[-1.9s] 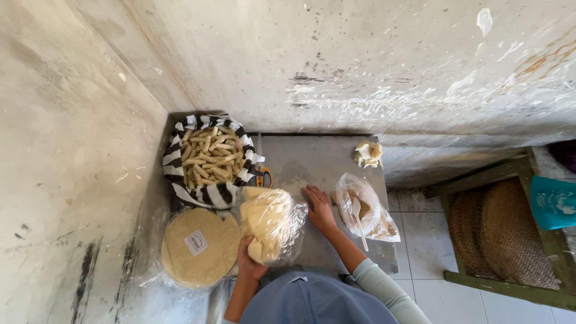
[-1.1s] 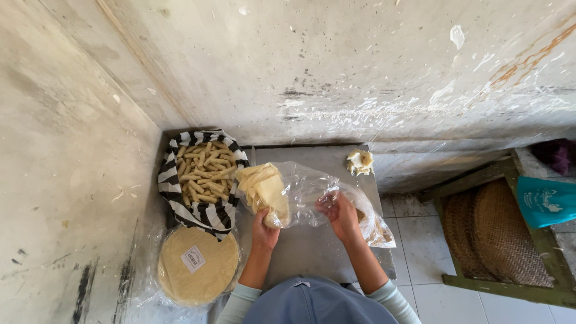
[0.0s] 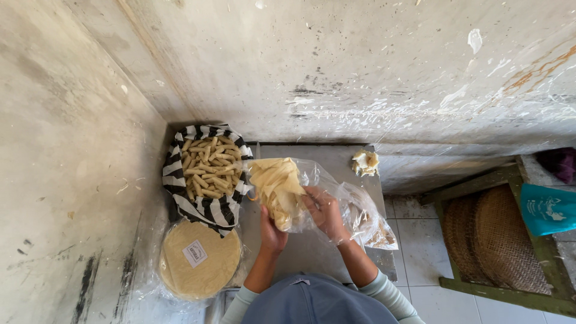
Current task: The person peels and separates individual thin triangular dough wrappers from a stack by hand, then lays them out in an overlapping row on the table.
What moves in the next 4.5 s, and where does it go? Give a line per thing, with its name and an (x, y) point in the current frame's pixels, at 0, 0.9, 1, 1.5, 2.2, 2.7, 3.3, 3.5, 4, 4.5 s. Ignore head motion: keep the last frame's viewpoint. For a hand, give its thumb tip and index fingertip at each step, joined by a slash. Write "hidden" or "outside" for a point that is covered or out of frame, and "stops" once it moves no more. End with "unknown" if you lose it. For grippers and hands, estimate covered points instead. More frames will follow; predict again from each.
clear plastic bag of dough wrappers: (284, 192) (278, 193) (275, 194) (270, 195) (266, 199) (260, 202) (279, 210) (284, 220) (246, 219) (190, 249)
thick stack of triangular wrappers: hidden hidden hidden hidden hidden (283, 230) (281, 236) (287, 218) (313, 206) (288, 224)
left hand: (262, 206)/(274, 192) (276, 214)/(262, 196) (267, 210)/(270, 195) (255, 216)/(267, 199) (245, 218)/(254, 198) (243, 223)/(254, 203) (238, 227)/(267, 207) (242, 227)/(270, 210) (232, 236)/(226, 226) (180, 269)/(161, 259)
right hand: (305, 197)/(304, 188) (290, 216)/(295, 194) (289, 223)/(287, 202) (288, 212)/(299, 185) (285, 219)/(288, 194) (303, 228)/(289, 206) (288, 240)/(280, 217) (296, 223)/(296, 194) (325, 206)/(321, 194) (294, 218)/(296, 201)

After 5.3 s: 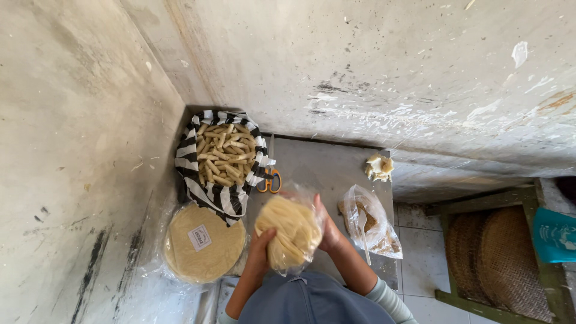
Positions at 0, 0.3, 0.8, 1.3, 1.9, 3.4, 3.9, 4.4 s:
clear plastic bag of dough wrappers: (289, 229) (289, 233) (207, 239) (191, 237) (186, 237) stops
thick stack of triangular wrappers: hidden hidden (298, 212) (292, 216) (294, 217) (279, 231) stops
left hand: (274, 231)/(274, 218) (278, 241)/(255, 218) (195, 249)/(191, 254) (186, 248)/(170, 250) (294, 223)/(281, 204) (273, 218)/(273, 218) stops
right hand: (319, 194)/(286, 195) (306, 200)/(276, 202) (283, 209)/(272, 210) (307, 208)/(314, 198) (301, 213)/(311, 205) (276, 222)/(282, 214) (281, 219)/(281, 213) (291, 211)/(288, 211)

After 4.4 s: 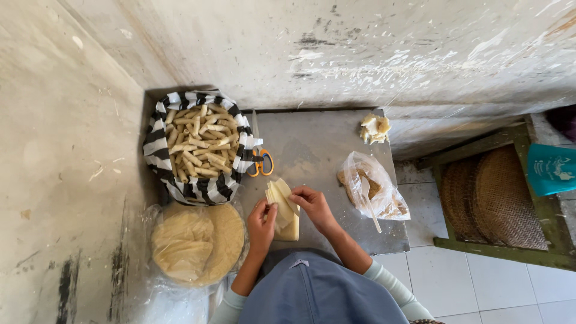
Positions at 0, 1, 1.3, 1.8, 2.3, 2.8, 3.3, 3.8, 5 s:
thin bunch of triangular wrappers: (279, 202) (266, 206) (268, 203) (275, 189) (263, 195) (264, 195) (275, 192) (269, 195) (280, 191)
single triangular dough wrapper: (288, 195) (297, 158) (300, 157) (299, 152) (299, 152) (299, 152) (299, 152) hidden hidden
single triangular dough wrapper: hidden hidden hidden (282, 183) (296, 167) (302, 162) (302, 161) (302, 161) hidden
single triangular dough wrapper: hidden hidden hidden hidden hidden hidden hidden (290, 179) (306, 167)
left hand: (275, 206)/(276, 205) (265, 204)/(264, 199) (266, 205)/(266, 198) (268, 193)/(274, 188) (254, 194)/(257, 190) (255, 195)/(258, 191) (260, 193)/(270, 187) (254, 196)/(264, 189) (266, 195)/(271, 181)
right hand: (293, 196)/(290, 196) (313, 170)/(299, 159) (312, 172)/(300, 160) (287, 191)/(289, 175) (303, 168)/(297, 167) (315, 180)/(301, 163) (304, 180)/(299, 164) (300, 171)/(299, 170) (292, 188)/(291, 188)

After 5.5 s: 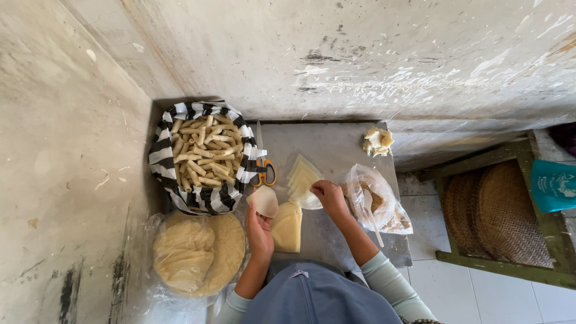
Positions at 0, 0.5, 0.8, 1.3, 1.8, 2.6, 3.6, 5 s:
thick stack of triangular wrappers: (287, 229) (287, 229) (287, 229) (287, 229) (287, 229) (288, 233) (286, 235) (287, 241)
thin bunch of triangular wrappers: (264, 202) (276, 203) (282, 201) hidden hidden hidden hidden hidden
single triangular dough wrapper: hidden hidden hidden (302, 212) (290, 216) (307, 202) stops
left hand: (251, 205)/(255, 192) (270, 206)/(272, 200) (281, 210)/(278, 196) (281, 213)/(271, 197) (288, 218)/(281, 196) (291, 228)/(272, 204) (273, 223)/(274, 215) (274, 234)/(276, 218)
right hand: (311, 190)/(314, 187) (307, 191)/(311, 184) (300, 197)/(297, 194) (322, 186)/(294, 190) (300, 219)/(296, 203) (313, 203)/(316, 200) (312, 205)/(320, 192) (295, 241)/(300, 231)

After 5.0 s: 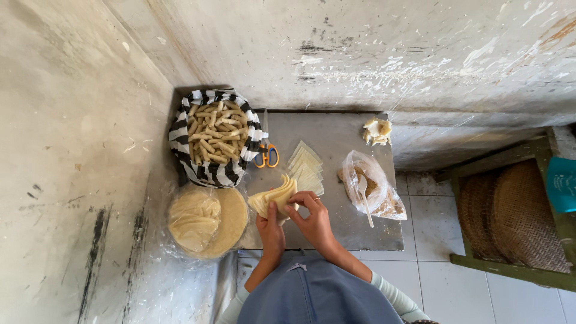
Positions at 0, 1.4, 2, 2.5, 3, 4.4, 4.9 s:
thick stack of triangular wrappers: (274, 200) (249, 190) (256, 194) (265, 193) (263, 191) (254, 194) (265, 193)
left hand: (271, 205)/(274, 192) (234, 194)/(237, 188) (242, 194)/(247, 189) (253, 195)/(258, 189) (264, 198)/(264, 189) (253, 195)/(246, 190) (249, 197)/(254, 188)
right hand: (287, 209)/(292, 200) (314, 192)/(317, 191) (318, 194)/(322, 191) (303, 195)/(305, 189) (280, 199)/(282, 193) (322, 200)/(324, 199) (323, 200)/(333, 195)

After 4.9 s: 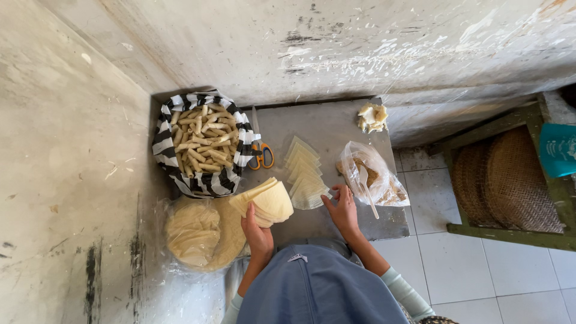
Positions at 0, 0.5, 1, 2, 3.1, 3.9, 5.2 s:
single triangular dough wrapper: hidden hidden (288, 201) (310, 200) (312, 192) hidden hidden
single triangular dough wrapper: hidden hidden hidden hidden (288, 205) (305, 208) (308, 208)
left hand: (248, 206)/(252, 195) (267, 209)/(263, 195) (246, 208)/(251, 200) (249, 207)/(252, 199) (274, 209)/(273, 195) (267, 209)/(260, 204) (269, 213)/(262, 207)
right hand: (323, 197)/(333, 190) (280, 206)/(281, 192) (302, 196)/(298, 193) (330, 198)/(327, 194) (293, 206)/(291, 202) (318, 205)/(320, 201) (311, 191)/(314, 186)

